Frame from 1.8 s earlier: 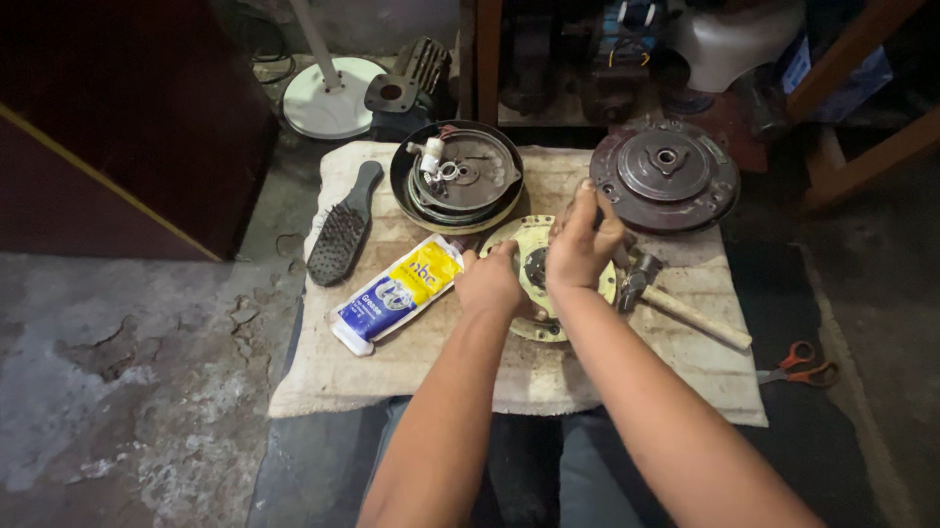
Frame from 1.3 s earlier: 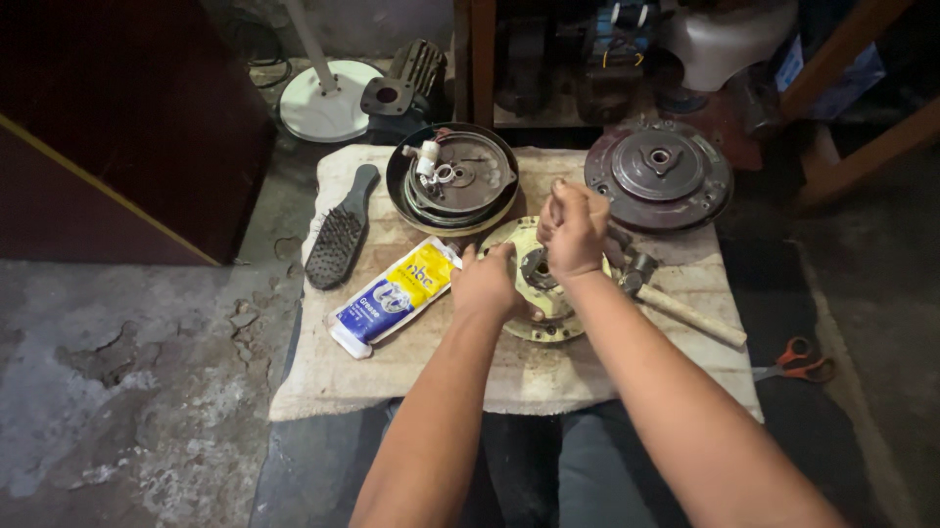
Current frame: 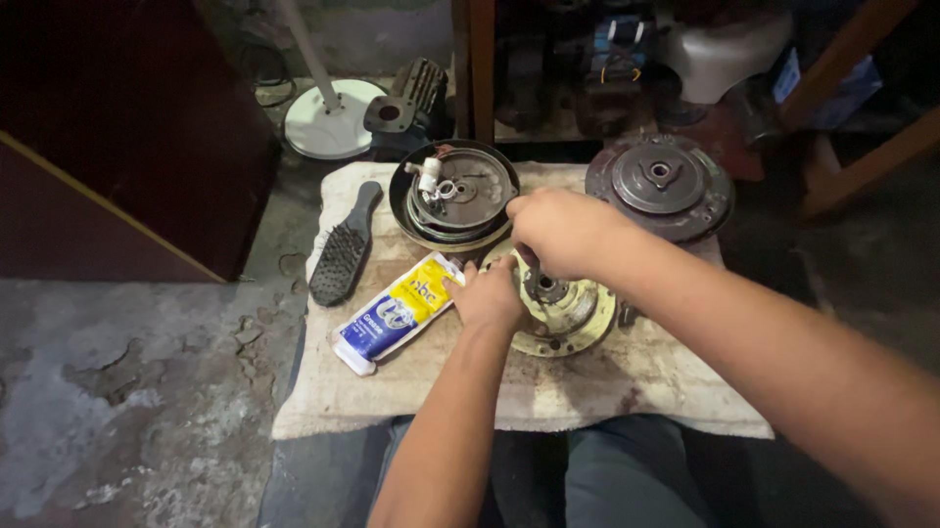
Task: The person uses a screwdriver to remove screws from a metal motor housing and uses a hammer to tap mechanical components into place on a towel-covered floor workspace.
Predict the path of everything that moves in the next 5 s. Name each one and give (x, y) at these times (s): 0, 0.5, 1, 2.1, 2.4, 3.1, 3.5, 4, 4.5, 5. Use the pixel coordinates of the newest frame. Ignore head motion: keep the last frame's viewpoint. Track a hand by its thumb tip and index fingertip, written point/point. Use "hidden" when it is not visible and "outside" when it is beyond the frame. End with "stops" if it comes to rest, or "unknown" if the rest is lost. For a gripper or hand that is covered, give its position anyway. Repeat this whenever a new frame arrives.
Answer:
green-handled screwdriver: (527, 260) (559, 242) (561, 250) (565, 257) (563, 257) (559, 255) (564, 259) (567, 257) hidden hidden
right hand: (550, 261)/(535, 257) (563, 258)/(553, 238) (571, 266)/(556, 246) (577, 270)/(560, 254) (563, 258)/(569, 246) (583, 262)/(582, 249) (576, 273)/(584, 257) (575, 272)/(589, 258) (572, 271)/(582, 257) (540, 272)/(536, 257)

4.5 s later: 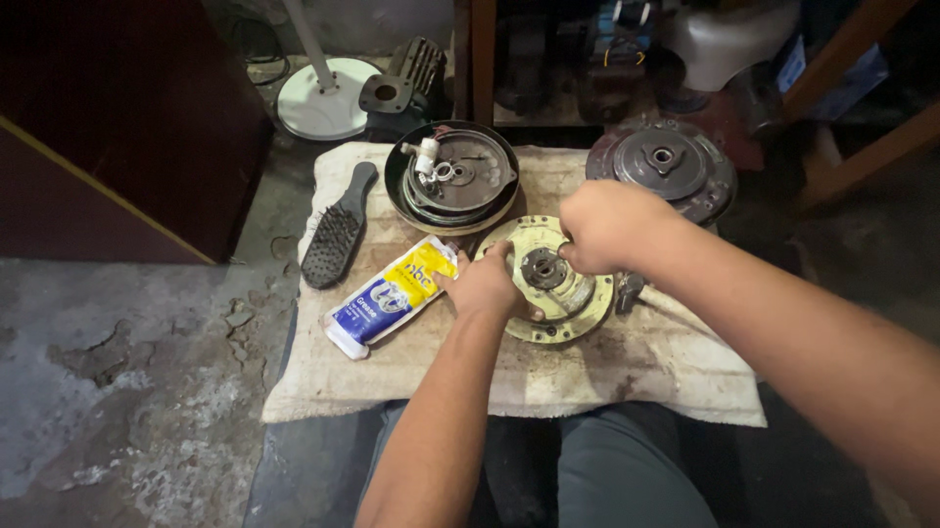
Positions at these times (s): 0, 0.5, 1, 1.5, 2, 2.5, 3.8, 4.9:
right hand: (572, 260)/(582, 247) (540, 261)/(535, 245) (551, 241)/(556, 230) (521, 255)/(542, 227) (528, 258)/(546, 230) (551, 255)/(556, 241) (556, 254)/(551, 246) (572, 256)/(565, 237)

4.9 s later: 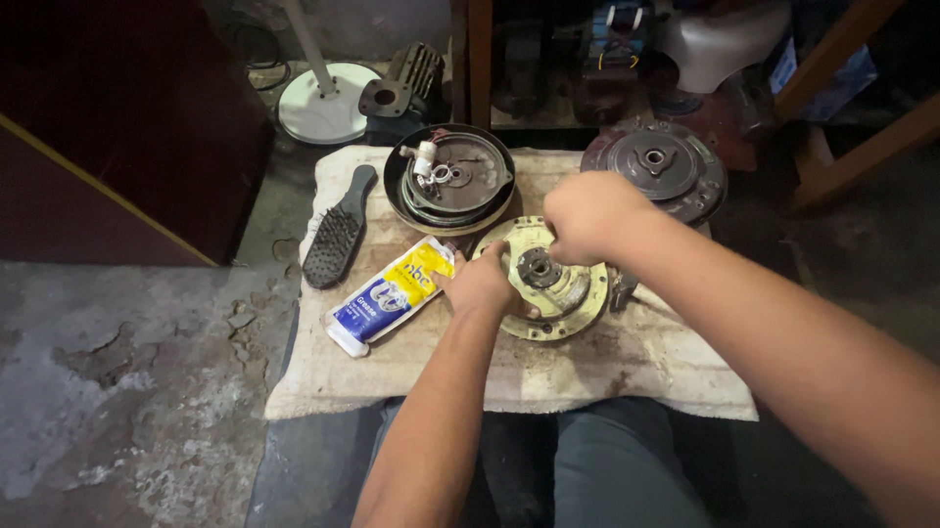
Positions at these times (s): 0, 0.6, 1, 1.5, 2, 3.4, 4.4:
left hand: (534, 321)/(503, 247) (540, 321)/(511, 248) (536, 308)/(515, 267) (532, 277)/(530, 280) stops
right hand: (567, 254)/(561, 236) (560, 266)/(581, 245) (553, 265)/(570, 238) stops

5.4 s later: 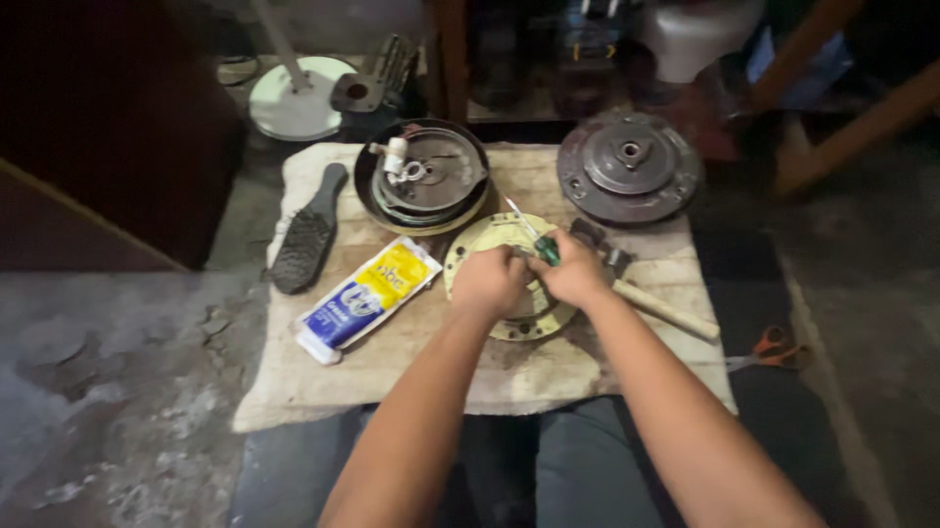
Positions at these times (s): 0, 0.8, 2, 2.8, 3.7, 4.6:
green-handled screwdriver: (536, 239) (537, 238) (667, 219) (657, 220) (640, 230) (643, 229)
left hand: (522, 261)/(516, 264) (526, 258)/(522, 251) (532, 284)/(514, 252) (534, 287)/(516, 254) (532, 287)/(518, 245) (542, 280)/(502, 217)
right hand: (530, 262)/(545, 237) (532, 258)/(537, 242) (652, 242)/(656, 250) (645, 242)/(650, 242) (632, 245)/(641, 243) (634, 245)/(643, 245)

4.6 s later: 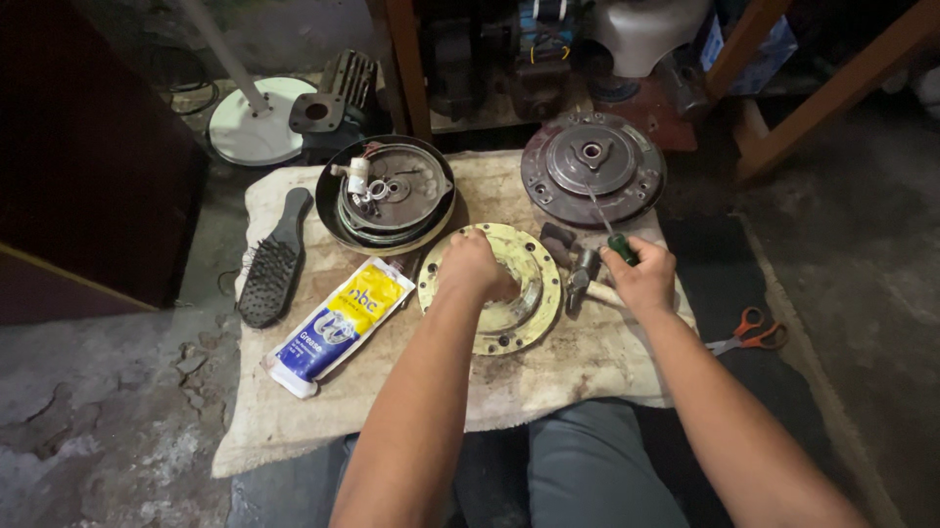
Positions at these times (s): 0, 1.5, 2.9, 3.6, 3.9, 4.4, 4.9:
green-handled screwdriver: (611, 233) (564, 274) (569, 266) (558, 280) (557, 292) (558, 294) (529, 287)
left hand: (515, 295)/(469, 234) (483, 321)/(481, 267) (482, 331)/(492, 261) (483, 329)/(485, 259) (483, 331)/(485, 258) (480, 321)/(484, 266) (481, 328)/(485, 261)
right hand: (604, 250)/(612, 248) (582, 286)/(581, 265) (579, 281)/(575, 257) (575, 300)/(570, 277) (577, 313)/(567, 288) (588, 315)/(572, 287) (550, 310)/(542, 287)

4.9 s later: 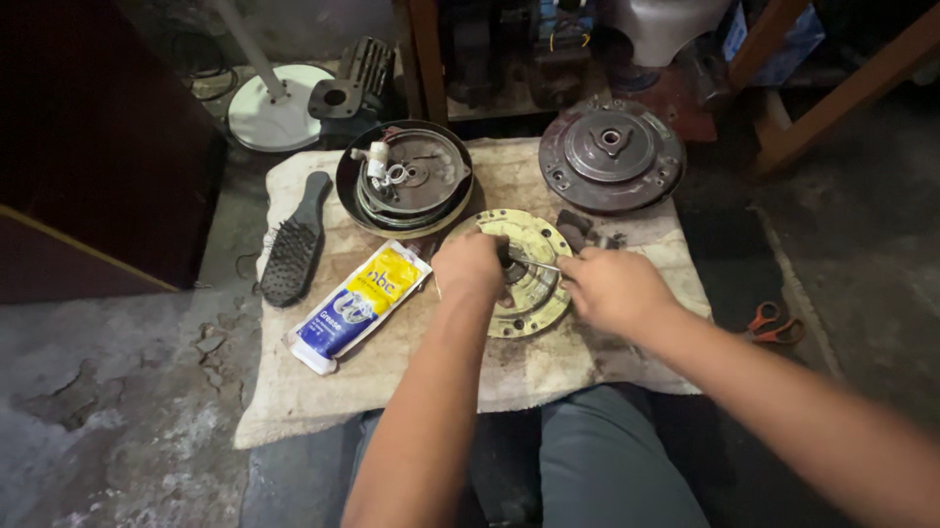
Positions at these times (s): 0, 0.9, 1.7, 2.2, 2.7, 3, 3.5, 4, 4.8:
green-handled screwdriver: (549, 267) (549, 278) (551, 281) (602, 243) (565, 217) (545, 157) (495, 180) (516, 202) (546, 232)
small dark metal retainer ring: (504, 254) (506, 263) (516, 261) (605, 249) (568, 221) (545, 166) (497, 186) (417, 197) (417, 197)
left hand: (501, 307)/(505, 242) (506, 312)/(482, 235) (506, 313)/(479, 227) stops
right hand: (570, 290)/(563, 268) (542, 290)/(567, 301) (548, 297)/(565, 306) (603, 264)/(608, 262) (572, 234)/(582, 238) (550, 183)/(558, 189) (505, 198)/(509, 179) (474, 180)/(457, 174) (547, 279)/(537, 229)

